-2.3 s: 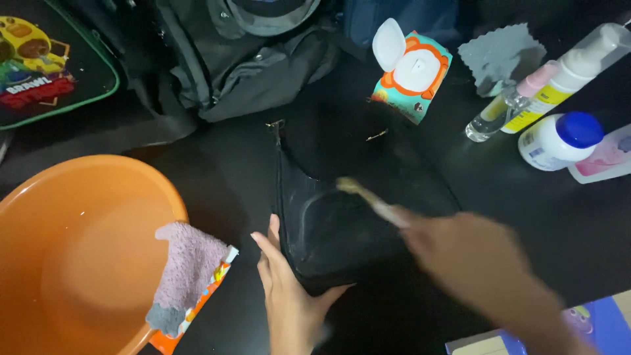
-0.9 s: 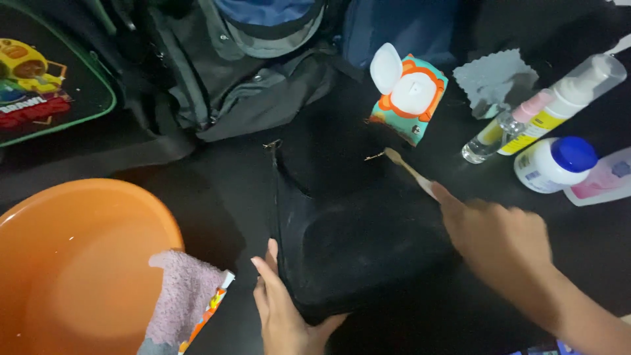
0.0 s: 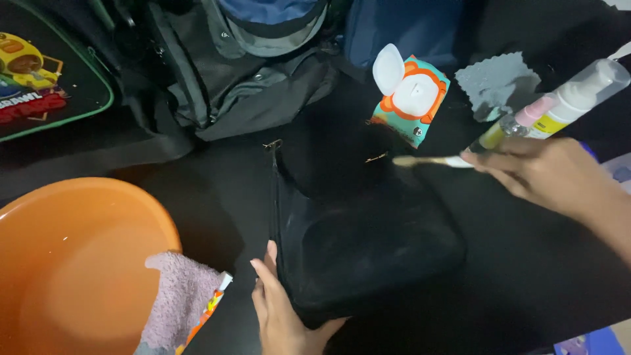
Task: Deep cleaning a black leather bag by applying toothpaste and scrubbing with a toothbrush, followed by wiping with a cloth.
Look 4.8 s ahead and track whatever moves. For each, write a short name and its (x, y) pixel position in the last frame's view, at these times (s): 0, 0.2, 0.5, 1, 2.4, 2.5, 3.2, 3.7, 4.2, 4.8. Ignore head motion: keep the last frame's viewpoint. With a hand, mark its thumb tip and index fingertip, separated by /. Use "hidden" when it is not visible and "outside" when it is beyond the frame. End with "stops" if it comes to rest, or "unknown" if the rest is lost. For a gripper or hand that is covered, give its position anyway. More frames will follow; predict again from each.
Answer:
beige and white toothbrush: (454, 162) (441, 141) (457, 175) (451, 194) (326, 209) (330, 225) (308, 185) (318, 205) (324, 235) (491, 216)
left hand: (349, 309)/(253, 255) (348, 308)/(252, 255) (348, 308)/(253, 254) (347, 311)/(254, 252) (349, 312)/(254, 253) (349, 313)/(255, 254) (351, 312)/(256, 253) (351, 311)/(256, 255) (353, 314)/(255, 257) (267, 194)/(256, 192)
right hand: (491, 169)/(466, 154) (482, 156)/(456, 137) (498, 187)/(474, 169) (490, 212)/(473, 198) (340, 234)/(335, 219) (341, 251)/(338, 239) (329, 204)/(318, 189) (342, 229)/(323, 212) (349, 259)/(329, 243) (498, 246)/(493, 239)

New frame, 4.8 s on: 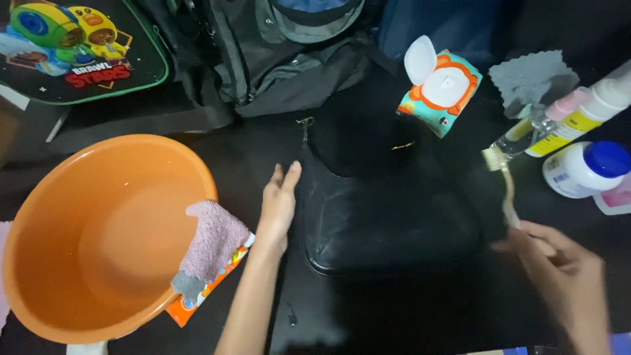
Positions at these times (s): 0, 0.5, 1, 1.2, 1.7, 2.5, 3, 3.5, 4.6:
black leather bag: (386, 215) (381, 194) (381, 192) (381, 195) (356, 183) (372, 188) (370, 206) (346, 225) (379, 191)
beige and white toothbrush: (510, 205) (489, 183) (391, 232) (397, 219) (405, 227) (426, 206) (459, 201) (460, 234) (406, 278)
left hand: (296, 166)/(284, 167) (262, 160)/(286, 144) (303, 209)/(290, 166) (304, 212)/(292, 173) (292, 187)/(281, 157) (343, 164)/(330, 141) (295, 172)/(305, 167) (338, 174)/(333, 155) (295, 158)/(324, 154)
right hand: (513, 234)/(510, 229) (491, 206)/(480, 192) (398, 263)/(396, 227) (406, 251)/(401, 224) (412, 252)/(406, 219) (440, 234)/(431, 207) (473, 226)/(457, 198) (483, 261)/(460, 228) (446, 302)/(424, 268)

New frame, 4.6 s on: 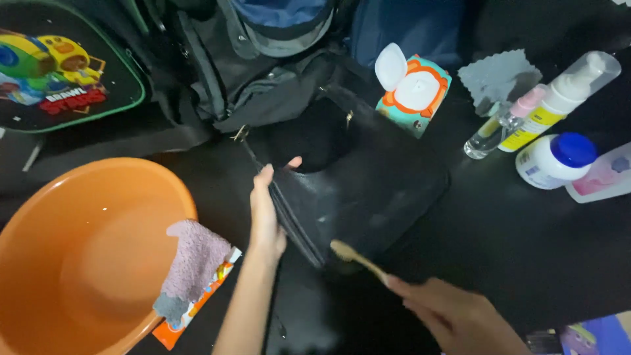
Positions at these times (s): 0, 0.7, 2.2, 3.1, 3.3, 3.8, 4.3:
black leather bag: (355, 195) (351, 222) (365, 217) (356, 222) (352, 226) (358, 217) (358, 217)
beige and white toothbrush: (386, 279) (444, 244) (321, 220) (385, 301) (443, 263) (477, 252) (452, 239)
left hand: (269, 169)/(299, 163) (274, 158)/(288, 165) (271, 160)/(300, 173) (265, 156)/(290, 174) (262, 157)/(279, 185) (337, 298)/(270, 222) (345, 282)/(275, 221)
right hand: (426, 300)/(403, 268) (488, 262)/(451, 237) (336, 249)/(326, 227) (430, 322)/(394, 298) (477, 282)/(449, 257) (485, 275)/(471, 264) (462, 273)/(455, 244)

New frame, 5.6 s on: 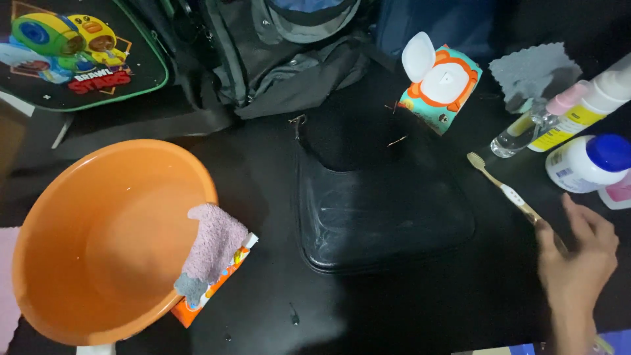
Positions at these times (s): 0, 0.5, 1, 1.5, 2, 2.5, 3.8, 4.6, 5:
white wet wipe: (96, 350) (138, 344) (190, 337) (340, 286) (352, 279) (358, 260) (285, 147) (291, 153) (311, 175)
right hand: (543, 225)/(567, 196) (551, 228)/(566, 203) (503, 240)/(497, 215) (378, 272)/(366, 256) (425, 241)/(414, 247) (420, 226)/(401, 230) (297, 164)/(290, 148) (300, 166)/(293, 149) (328, 204)/(306, 179)

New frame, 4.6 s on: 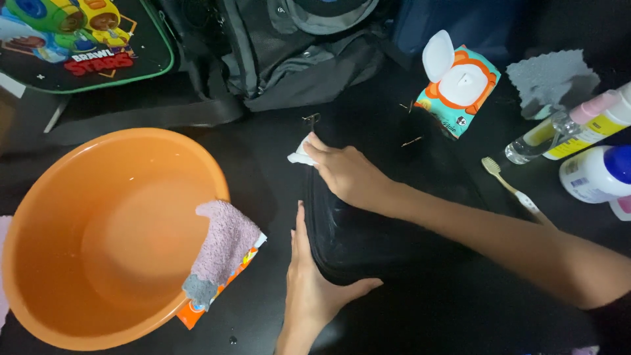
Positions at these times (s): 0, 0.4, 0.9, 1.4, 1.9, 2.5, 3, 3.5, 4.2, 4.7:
white wet wipe: (304, 152) (322, 175) (349, 246) (357, 181) (333, 168) (318, 154) (320, 151) (323, 179) (347, 245) (320, 211)
right hand: (314, 165)/(305, 147) (339, 206)/(316, 179) (359, 276)/(346, 279) (369, 158)/(354, 147) (343, 176)/(333, 147) (328, 162)/(321, 156) (329, 161)/(320, 151) (336, 183)/(316, 178) (362, 248)/(353, 254) (325, 207)/(320, 213)

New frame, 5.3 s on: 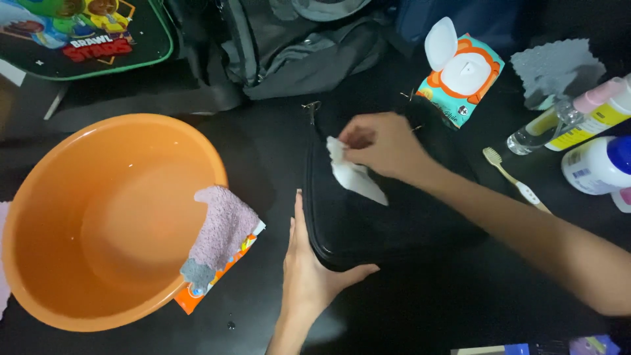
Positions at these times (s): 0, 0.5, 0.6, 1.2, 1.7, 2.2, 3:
white wet wipe: (352, 175) (323, 189) (317, 180) (313, 169) (325, 179) stops
right hand: (342, 158)/(339, 145) (333, 198)/(319, 194) (339, 196)/(317, 187) (323, 184)/(311, 179) (341, 192)/(332, 191) (329, 177)/(315, 172) (336, 180)/(315, 181)

